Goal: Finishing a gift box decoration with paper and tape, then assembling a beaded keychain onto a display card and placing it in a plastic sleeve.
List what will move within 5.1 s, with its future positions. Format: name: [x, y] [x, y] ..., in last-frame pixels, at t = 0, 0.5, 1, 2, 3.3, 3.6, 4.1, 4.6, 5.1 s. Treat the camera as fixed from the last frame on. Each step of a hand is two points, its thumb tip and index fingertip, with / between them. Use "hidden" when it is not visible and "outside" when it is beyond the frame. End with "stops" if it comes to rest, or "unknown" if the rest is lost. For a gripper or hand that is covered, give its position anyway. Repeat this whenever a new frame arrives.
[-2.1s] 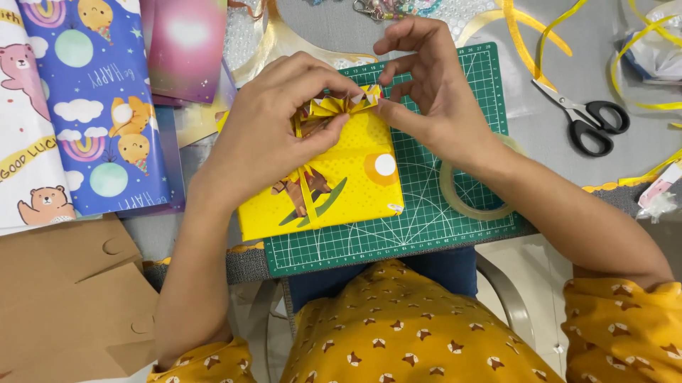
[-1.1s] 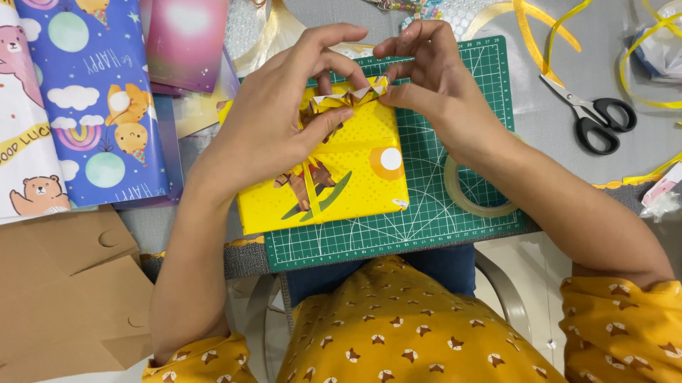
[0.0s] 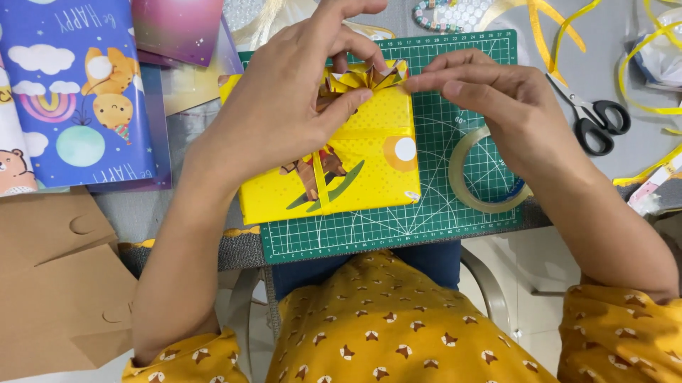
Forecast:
clear tape roll: [491, 169] [491, 169] [491, 169] [491, 169] [491, 169] [491, 169] [491, 169] [518, 171] [510, 190]
left hand: [368, 95]/[382, 13] [367, 94]/[379, 17] [369, 93]/[368, 45] [372, 93]/[368, 47] [368, 99]/[382, 22] [367, 98]/[384, 19] [350, 113]/outside [538, 235]/[531, 158] [496, 246]/[489, 150]
right hand: [446, 87]/[417, 82] [454, 88]/[420, 86] [466, 88]/[467, 116] [462, 109]/[420, 84] [469, 105]/[432, 97] [465, 103]/[415, 91] [547, 141]/[553, 127] [553, 172]/[576, 147] [551, 223]/[588, 206]

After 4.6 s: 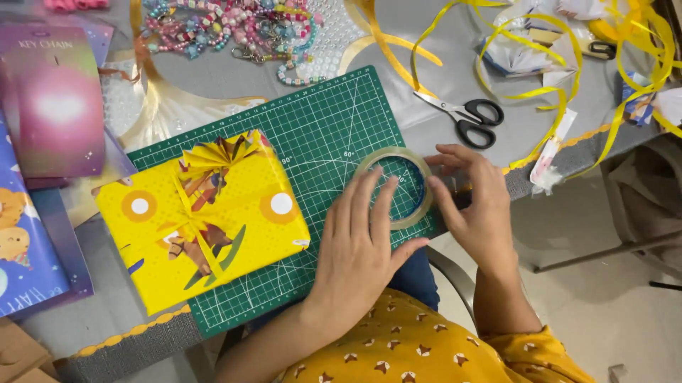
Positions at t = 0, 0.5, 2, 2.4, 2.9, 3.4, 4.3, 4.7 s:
clear tape roll: [393, 188] [389, 209] [404, 281] [391, 277] [387, 270] [386, 265] [391, 266] [401, 191]
black-handled scissors: [462, 118] [462, 118] [462, 118] [462, 118] [467, 116] [513, 234] [515, 209] [485, 122]
left hand: [432, 240]/[392, 177] [408, 258]/[352, 181] [425, 310]/[423, 232] [414, 307]/[423, 228] [412, 298]/[417, 220] [408, 291]/[413, 213] [417, 294]/[418, 209] [462, 226]/[426, 146]
right hand: [430, 179]/[440, 152] [436, 227]/[459, 204] [459, 240]/[484, 267] [456, 178]/[482, 160] [478, 136]/[470, 99] [508, 263]/[491, 229] [513, 212]/[487, 198] [494, 136]/[492, 105]

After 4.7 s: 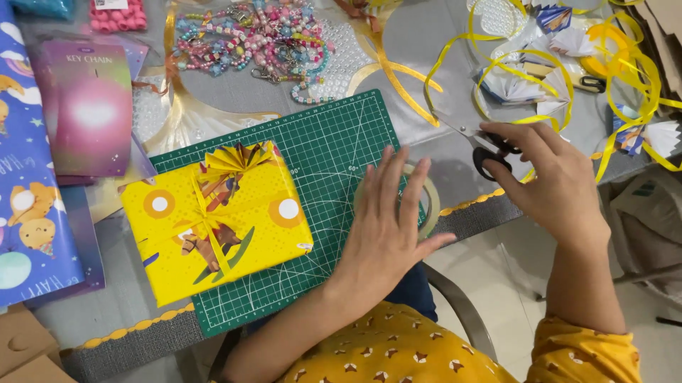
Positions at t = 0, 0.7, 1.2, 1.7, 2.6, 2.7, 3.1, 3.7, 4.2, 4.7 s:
black-handled scissors: [482, 144] [450, 229] [408, 269] [419, 160] [391, 166] stops
left hand: [459, 239]/[426, 161] [388, 261]/[372, 229] [306, 315]/[256, 313] [136, 275]/[92, 232] [159, 228]/[101, 176] [147, 224]/[100, 173] [136, 242]/[89, 181] [165, 200]/[116, 167] [188, 188]/[140, 161] [196, 187]/[152, 163]
right hand: [490, 158]/[489, 128] [463, 244]/[451, 215] [406, 294]/[402, 260] [433, 172]/[417, 138] [179, 218]/[185, 216] [182, 212]/[188, 212] [184, 209]/[195, 213] [199, 173]/[178, 161] [201, 183]/[196, 179] [207, 178]/[199, 171]

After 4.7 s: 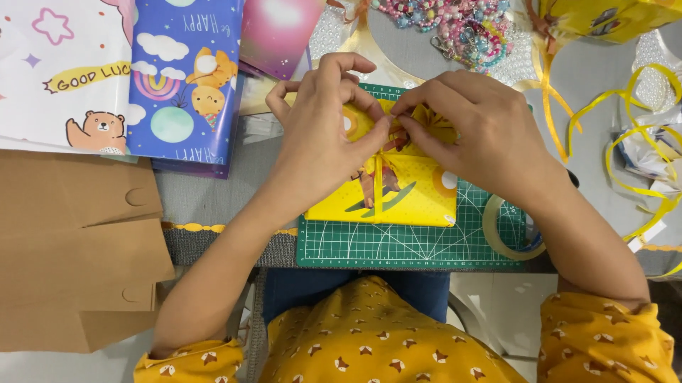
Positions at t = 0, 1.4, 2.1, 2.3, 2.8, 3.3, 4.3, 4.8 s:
left hand: [388, 121]/[367, 81] [380, 117]/[361, 75] [396, 142]/[408, 128] [390, 127]/[401, 120] [376, 98]/[406, 79] [382, 100]/[417, 79] [393, 100]/[420, 84] [385, 100]/[415, 82]
right hand: [403, 117]/[404, 108] [389, 131]/[400, 130] [414, 128]/[421, 126] [408, 129]/[423, 105] [407, 116]/[408, 85] [405, 117]/[413, 82] [408, 118]/[425, 73] [412, 117]/[423, 75]

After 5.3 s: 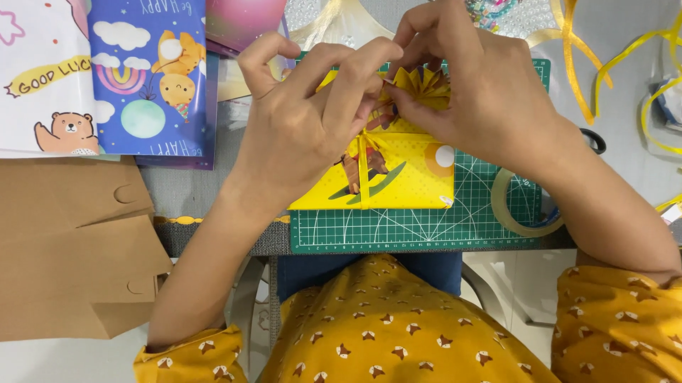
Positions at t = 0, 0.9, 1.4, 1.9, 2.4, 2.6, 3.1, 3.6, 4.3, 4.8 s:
yellow wrapped gift box: [375, 147] [375, 147] [375, 147] [375, 147] [375, 147] [375, 147] [375, 147] [375, 147] [375, 147] [455, 112]
yellow pleated paper fan: [419, 85] [418, 81] [421, 82] [420, 86] [419, 80] [414, 82] [420, 84] [424, 82] [424, 82] [582, 26]
left hand: [359, 68]/[386, 57] [361, 62]/[392, 35] [367, 69]/[404, 35] [359, 99]/[403, 66] [328, 91]/[363, 63] [391, 99]/[400, 44] [387, 84]/[403, 47] [401, 92]/[387, 35] [313, 180]/[267, 97] [449, 276]/[390, 135]
right hand: [393, 89]/[408, 38] [392, 84]/[410, 29] [393, 88]/[405, 34] [394, 89]/[394, 40] [466, 71]/outside [440, 98]/[455, 22] [464, 85]/[499, 29] [480, 152]/[507, 109] [494, 173]/[529, 87] [536, 218]/[612, 114]

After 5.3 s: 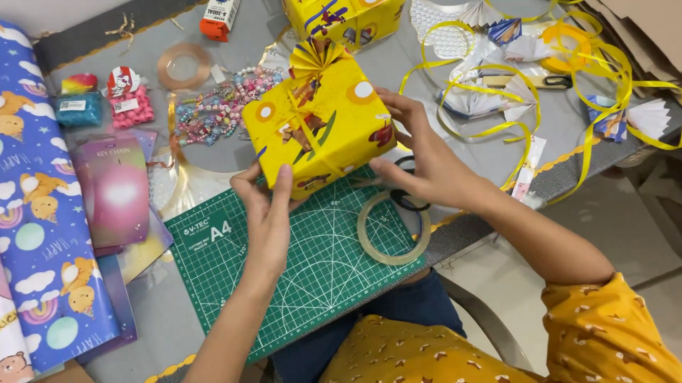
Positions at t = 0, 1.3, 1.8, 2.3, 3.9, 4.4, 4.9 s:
yellow wrapped gift box: [318, 122] [400, 68] stops
yellow pleated paper fan: [317, 57] [398, 2] hidden hidden hidden hidden hidden
blue patterned wrapping paper: [43, 202] [43, 202] [43, 202] [43, 202] hidden hidden outside
left hand: [286, 172]/[267, 172] [343, 155]/[328, 127] [283, 361]/[281, 329] outside unknown
right hand: [374, 162]/[377, 99] [442, 103]/[466, 34] [322, 295]/[301, 277] [329, 236]/[323, 222] [276, 290]/[259, 281] stops

